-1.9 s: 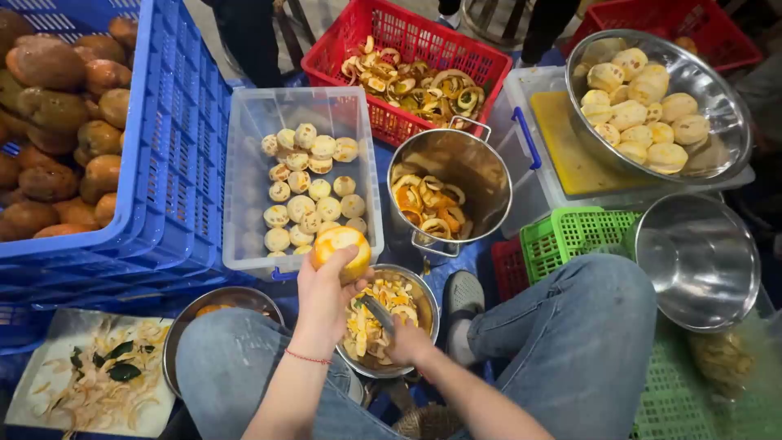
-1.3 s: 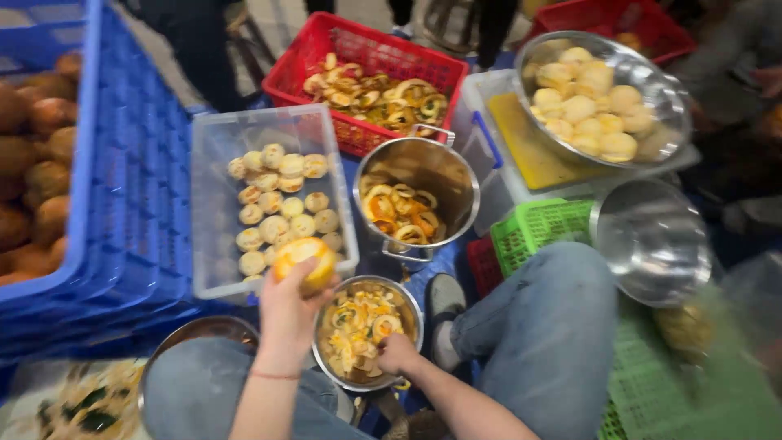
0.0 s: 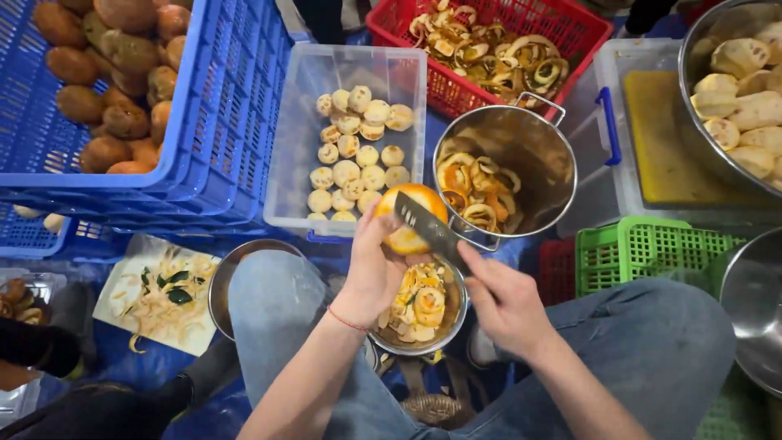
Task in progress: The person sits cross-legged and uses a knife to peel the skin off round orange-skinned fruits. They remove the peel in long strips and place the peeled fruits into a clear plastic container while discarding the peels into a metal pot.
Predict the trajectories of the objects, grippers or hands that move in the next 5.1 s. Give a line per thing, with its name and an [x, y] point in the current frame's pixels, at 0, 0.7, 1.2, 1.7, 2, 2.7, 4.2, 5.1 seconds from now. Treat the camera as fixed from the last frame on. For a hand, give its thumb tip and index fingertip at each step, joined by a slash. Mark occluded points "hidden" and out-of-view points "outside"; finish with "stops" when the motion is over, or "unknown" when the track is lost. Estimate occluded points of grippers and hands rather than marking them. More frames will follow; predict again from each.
orange citrus fruit: [412, 219] [410, 234] [425, 252] [428, 277] [432, 252] [421, 274] [432, 259] [428, 291]
knife with red handle: [447, 242] [439, 252] [457, 259] [452, 269] [448, 252] [449, 273] [455, 252] [448, 275]
long strip of orange peel: hidden hidden hidden [464, 273] [462, 256] [459, 288] [464, 286] [467, 322]
left hand: [399, 218]/[400, 200] [394, 223]/[405, 208] [416, 246]/[433, 225] [427, 265]/[442, 239] [421, 238]/[434, 222] [417, 263]/[441, 231] [424, 246]/[433, 229] [434, 279]/[454, 256]
right hand: [464, 279]/[455, 242] [462, 284]/[450, 255] [486, 289]/[472, 248] [486, 293]/[461, 244] [472, 290]/[469, 238] [483, 301]/[463, 248] [477, 279]/[468, 231] [485, 301]/[458, 256]

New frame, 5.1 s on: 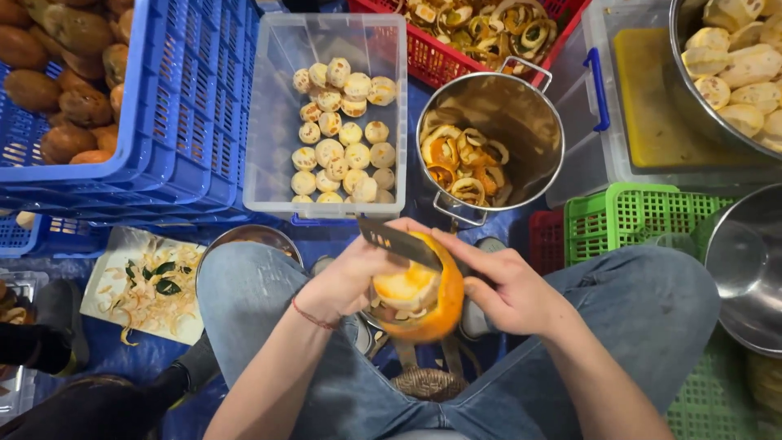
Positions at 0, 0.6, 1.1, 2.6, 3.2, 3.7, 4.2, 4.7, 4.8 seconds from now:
orange citrus fruit: [408, 274] [385, 241] [403, 274] [417, 242] [410, 262] [414, 262] [396, 257] [412, 278] [415, 274]
knife with red handle: [428, 257] [444, 254] [437, 272] [442, 236] [430, 261] [441, 252] [429, 266] [430, 267] [436, 264]
long strip of orange peel: [450, 303] [422, 275] [455, 317] [450, 274] [445, 293] [464, 295] [449, 299] [455, 308] [462, 307]
left hand: [414, 262]/[435, 236] [383, 240]/[396, 209] [400, 281]/[432, 240] [432, 264]/[423, 217] [414, 294]/[413, 232] [429, 287]/[432, 226] [418, 306]/[429, 240] [416, 320]/[447, 257] [422, 317]/[441, 229]
right hand: [466, 281]/[438, 237] [474, 283]/[463, 231] [477, 295]/[451, 249] [470, 267]/[461, 221] [462, 290]/[445, 238] [472, 276]/[447, 229] [473, 290]/[454, 245] [460, 293]/[433, 246] [468, 289]/[444, 245]

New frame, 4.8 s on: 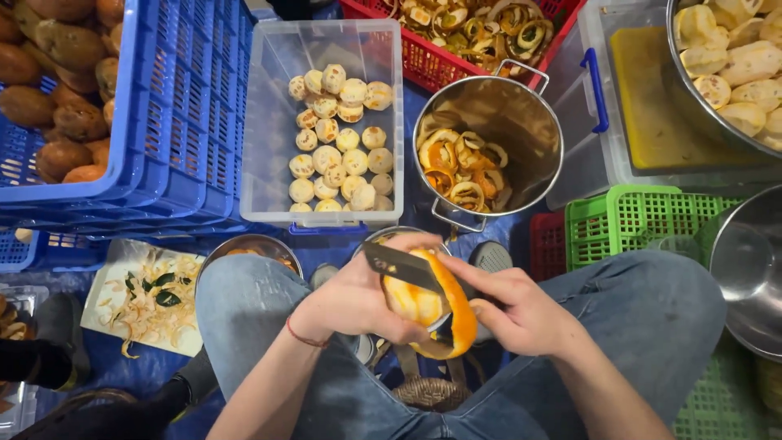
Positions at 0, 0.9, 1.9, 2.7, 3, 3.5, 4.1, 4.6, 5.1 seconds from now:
orange citrus fruit: [413, 287] [399, 279] [402, 266] [404, 259] [398, 261] [409, 270] [399, 247] [409, 258] [400, 251]
knife with red handle: [435, 276] [430, 277] [425, 264] [431, 262] [428, 260] [439, 268] [428, 272] [429, 263] [423, 245]
long strip of orange peel: [462, 320] [443, 306] [440, 294] [439, 287] [440, 288] [451, 291] [427, 287] [440, 285] [433, 276]
left hand: [421, 332]/[439, 240] [413, 323]/[428, 260] [412, 297]/[423, 242] [416, 289]/[420, 230] [413, 291]/[416, 227] [423, 306]/[423, 227] [424, 293]/[424, 219] [446, 296]/[426, 223] [422, 267]/[411, 218]
right hand: [468, 301]/[442, 256] [470, 302]/[445, 258] [457, 298]/[434, 245] [465, 297]/[452, 240] [465, 300]/[440, 247] [475, 301]/[454, 242] [466, 302]/[469, 237] [461, 301]/[450, 237] [457, 291]/[440, 232]

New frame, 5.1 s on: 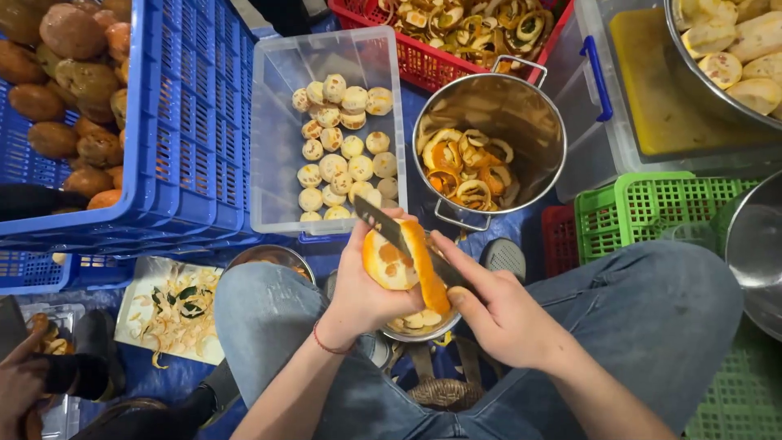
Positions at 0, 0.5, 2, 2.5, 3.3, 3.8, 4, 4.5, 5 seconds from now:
orange citrus fruit: [393, 254] [402, 268] [397, 311] [336, 234] [359, 228] [346, 241] [352, 245] [350, 254] [386, 295]
knife with red handle: [418, 247] [429, 256] [448, 281] [504, 192] [512, 177] [415, 281] [415, 285] [409, 285] [401, 258]
long strip of orange peel: [429, 276] [436, 284] [472, 317] [497, 210] [470, 32] stops
left hand: [415, 269]/[403, 221] [439, 296]/[404, 227] [402, 354]/[433, 287] [366, 266]/[348, 200] [391, 262]/[361, 193] [370, 288]/[350, 199] [381, 290]/[354, 206] [380, 298]/[345, 216] [412, 331]/[409, 250]
right hand: [454, 290]/[434, 233] [468, 299]/[446, 243] [482, 309]/[465, 263] [496, 163]/[492, 234] [530, 202]/[525, 172] [440, 318]/[451, 255] [439, 321]/[454, 262] [439, 325]/[457, 259] [440, 313]/[433, 246]

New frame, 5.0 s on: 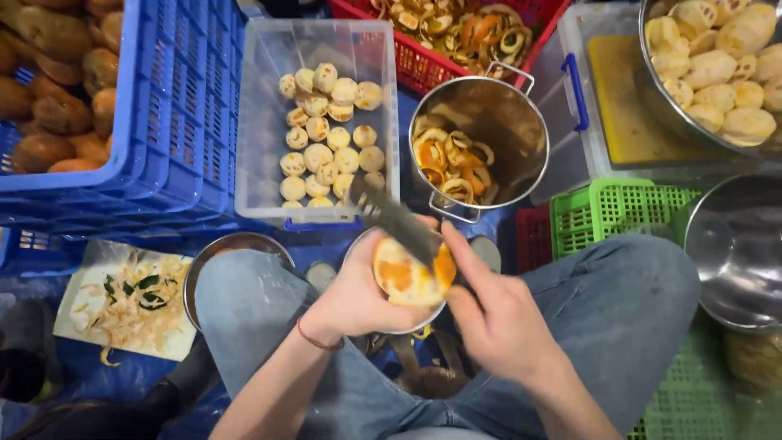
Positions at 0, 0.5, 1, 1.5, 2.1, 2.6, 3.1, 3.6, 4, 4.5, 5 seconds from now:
orange citrus fruit: [411, 269] [392, 244] [402, 250] [399, 265] [444, 291] [425, 269] [430, 260] [407, 244] [409, 247] [429, 266] [449, 250]
knife with red handle: [418, 237] [472, 284] [428, 290] [467, 266] [461, 245] [525, 248] [533, 274] [448, 294] [463, 299] [442, 290] [490, 254]
left hand: [437, 303]/[435, 226] [413, 291]/[410, 199] [411, 301]/[413, 214] [409, 315]/[418, 225] [440, 329]/[477, 243] [438, 304]/[419, 218] [459, 302]/[443, 223] [443, 277]/[403, 210] [439, 288]/[408, 214] [445, 310]/[438, 229] [448, 268]/[436, 217]
right hand: [455, 291]/[450, 226] [479, 305]/[487, 243] [457, 330]/[472, 266] [491, 310]/[500, 246] [477, 289]/[508, 221] [538, 294]/[586, 233] [544, 299]/[513, 252] [479, 328]/[500, 263] [488, 329]/[508, 267] [478, 329]/[481, 253] [496, 278]/[482, 229]

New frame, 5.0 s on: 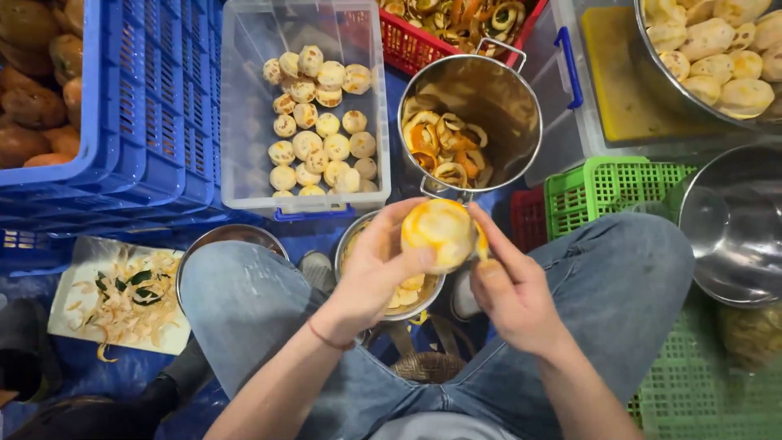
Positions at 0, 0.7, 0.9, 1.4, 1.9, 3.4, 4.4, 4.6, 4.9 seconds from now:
orange citrus fruit: [437, 236] [407, 251] [412, 260] [414, 272] [406, 276] [377, 244] [402, 282] [406, 279] [400, 289]
knife with red handle: [479, 238] [435, 288] [408, 291] [403, 280] [467, 254] [408, 267] [412, 262] [438, 272] [442, 283]
left hand: [436, 254]/[424, 202] [396, 245]/[415, 215] [409, 261]/[423, 225] [419, 282]/[442, 241] [404, 272]/[410, 243] [344, 220]/[384, 209] [387, 277]/[418, 240] [390, 276]/[413, 239] [389, 282]/[409, 249]
right hand: [486, 262]/[470, 213] [469, 323]/[485, 255] [459, 324]/[466, 247] [455, 316]/[450, 249] [485, 275]/[445, 239] [433, 305]/[458, 240] [444, 314]/[438, 245] [457, 299]/[428, 240] [461, 305]/[436, 252]

